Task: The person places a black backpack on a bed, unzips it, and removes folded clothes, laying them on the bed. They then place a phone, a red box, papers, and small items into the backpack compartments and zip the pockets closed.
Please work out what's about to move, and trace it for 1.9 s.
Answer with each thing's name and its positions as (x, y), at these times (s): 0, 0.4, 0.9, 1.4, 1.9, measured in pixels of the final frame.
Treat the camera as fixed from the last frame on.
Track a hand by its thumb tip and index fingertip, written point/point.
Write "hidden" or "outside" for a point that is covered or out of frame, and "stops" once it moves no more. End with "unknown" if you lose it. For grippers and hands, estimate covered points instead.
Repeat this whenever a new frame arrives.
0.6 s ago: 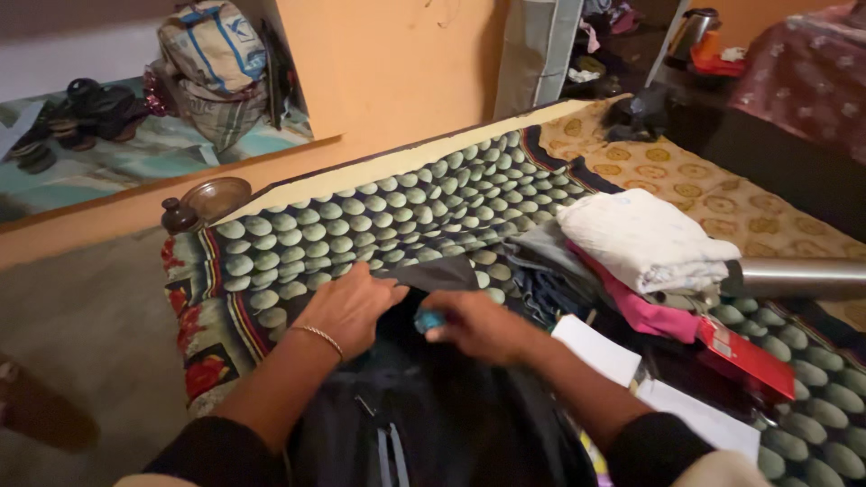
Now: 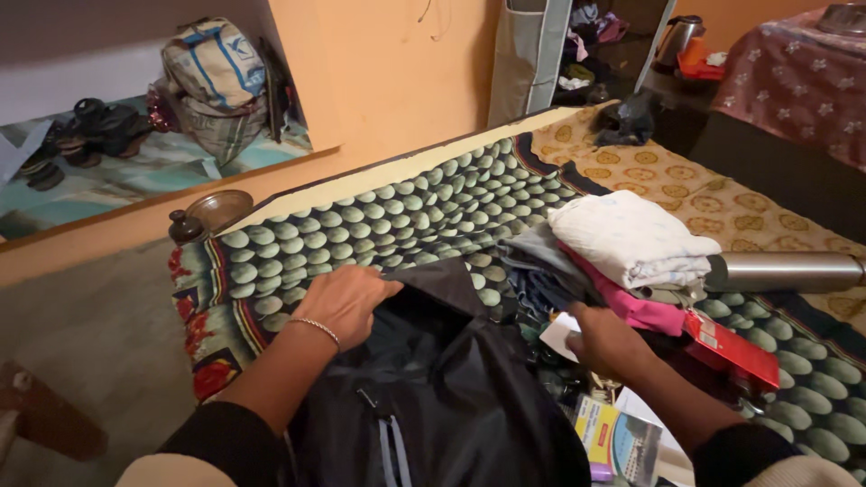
black backpack: (426, 386) (411, 397) (405, 402) (404, 400) (408, 393)
small blue item: (525, 327) (588, 333) stops
left hand: (360, 302)/(398, 288) (370, 307)/(390, 295) (358, 319)/(392, 295) (361, 321)/(393, 298) (360, 313)/(389, 291)
right hand: (564, 340)/(571, 316) (407, 351)/(401, 326) (410, 314)/(406, 296) (411, 315)/(406, 292) (395, 350)/(399, 321)

